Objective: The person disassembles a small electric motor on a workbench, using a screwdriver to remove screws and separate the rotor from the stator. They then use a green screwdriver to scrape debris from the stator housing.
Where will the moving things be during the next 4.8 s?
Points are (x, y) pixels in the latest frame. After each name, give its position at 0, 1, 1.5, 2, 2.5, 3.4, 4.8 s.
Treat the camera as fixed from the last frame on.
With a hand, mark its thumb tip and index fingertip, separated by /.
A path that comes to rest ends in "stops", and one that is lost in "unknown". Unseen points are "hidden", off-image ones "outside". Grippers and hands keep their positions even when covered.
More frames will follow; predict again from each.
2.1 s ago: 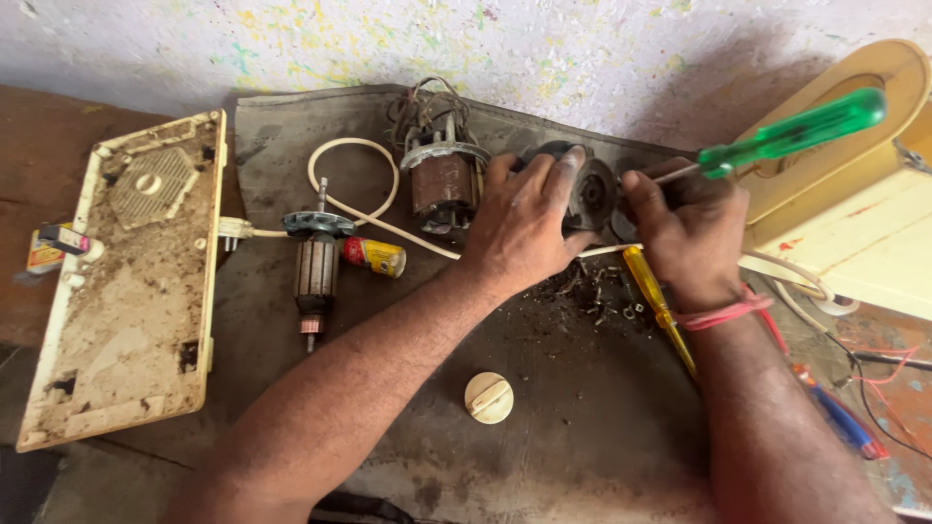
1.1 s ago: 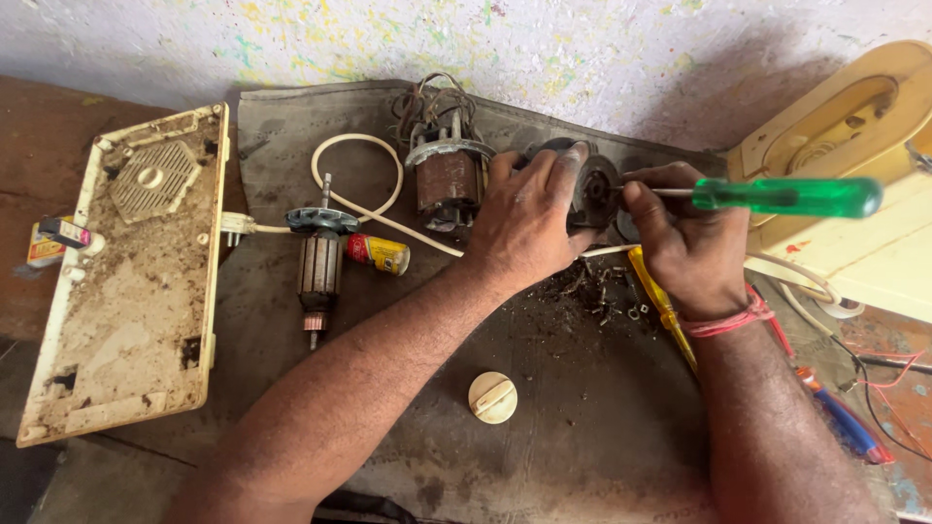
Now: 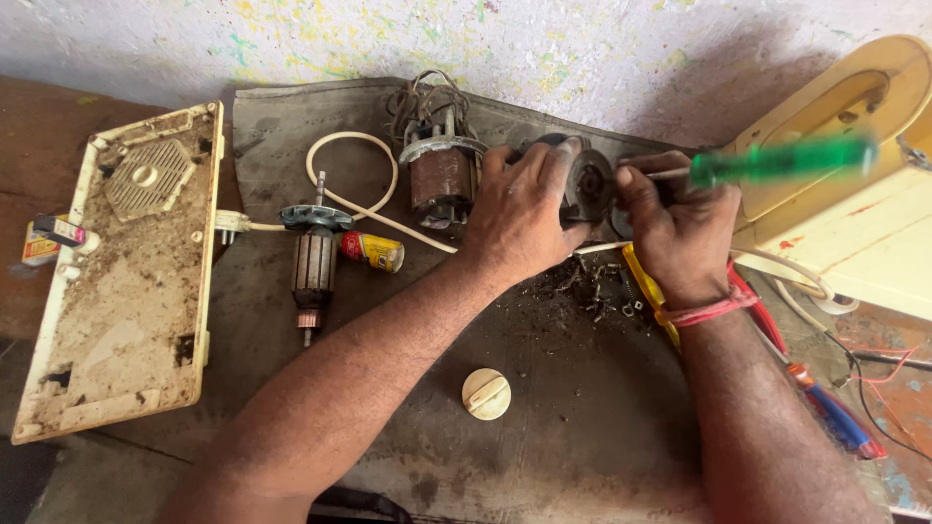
green-handled screwdriver: (728, 167) (741, 174) (740, 172) (730, 163) (730, 164) (739, 146) (694, 142)
dark round metal motor housing: (575, 182) (576, 179) (576, 180) (574, 179) (574, 179) (575, 182) (576, 209)
left hand: (592, 229)/(574, 139) (592, 232)/(575, 142) (593, 229)/(573, 141) (590, 225)/(573, 138) (593, 227)/(572, 138) (593, 230)/(575, 141) (592, 196)/(559, 147)
right hand: (624, 173)/(619, 176) (630, 177)/(624, 171) (630, 185)/(623, 179) (623, 180)/(618, 177) (623, 169)/(619, 170) (628, 168)/(624, 183) (644, 205)/(638, 206)

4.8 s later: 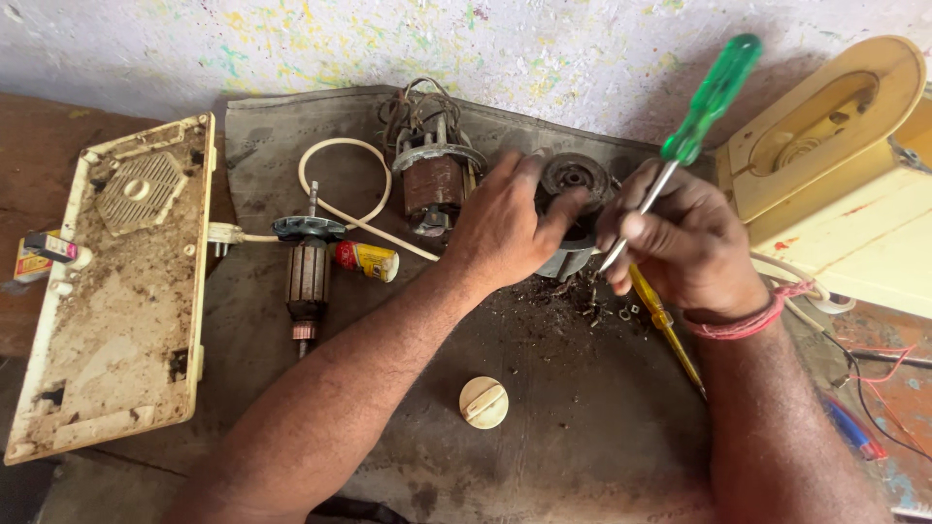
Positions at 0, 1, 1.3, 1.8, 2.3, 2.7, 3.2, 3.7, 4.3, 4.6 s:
green-handled screwdriver: (684, 146) (451, 80) (471, 112) (545, 173) (542, 159) (574, 180) (561, 134) (720, 225) (688, 236) (679, 217)
left hand: (585, 200)/(551, 151) (491, 114)/(505, 132) (544, 140)/(551, 132) (576, 166)/(578, 158) (572, 169)/(573, 163) (572, 179)/(577, 166) (573, 161)/(567, 148) (618, 229)/(606, 212) (605, 223)/(552, 139) (598, 219)/(557, 148)
right hand: (636, 209)/(630, 210) (590, 217)/(592, 223) (562, 225)/(622, 132) (551, 230)/(595, 145) (555, 228)/(598, 146) (558, 228)/(595, 144) (552, 232)/(600, 143) (640, 204)/(638, 200) (629, 209)/(629, 192) (626, 188)/(622, 176)

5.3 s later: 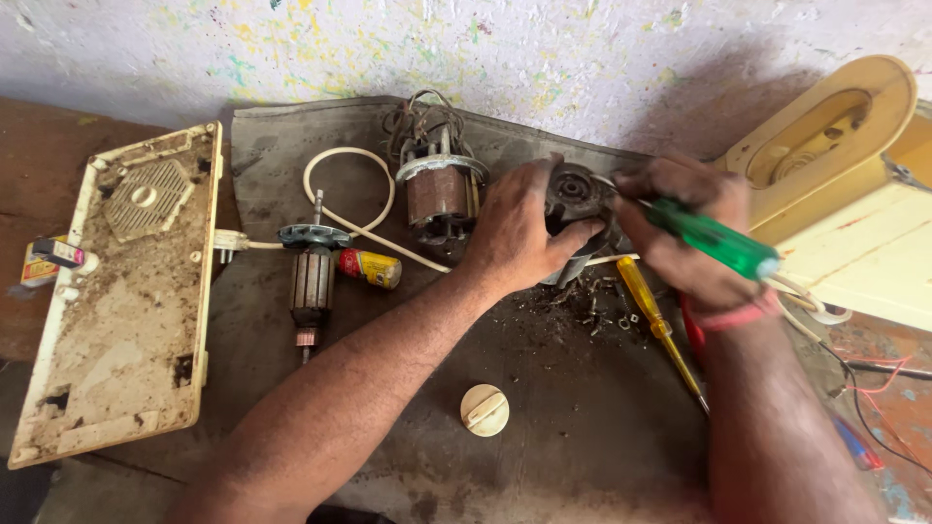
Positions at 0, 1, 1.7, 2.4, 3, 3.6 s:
green-handled screwdriver: (677, 221) (688, 227) (661, 212) (677, 230) (699, 250) (659, 244)
left hand: (596, 231)/(555, 160) (593, 231)/(551, 160) (590, 232)/(548, 159) (605, 238)/(554, 161) (592, 248)/(585, 153) (599, 249)/(566, 188)
right hand: (624, 203)/(626, 195) (624, 213)/(627, 196) (606, 202)/(610, 190) (619, 214)/(626, 203) (633, 221)/(636, 211) (608, 216)/(611, 209)

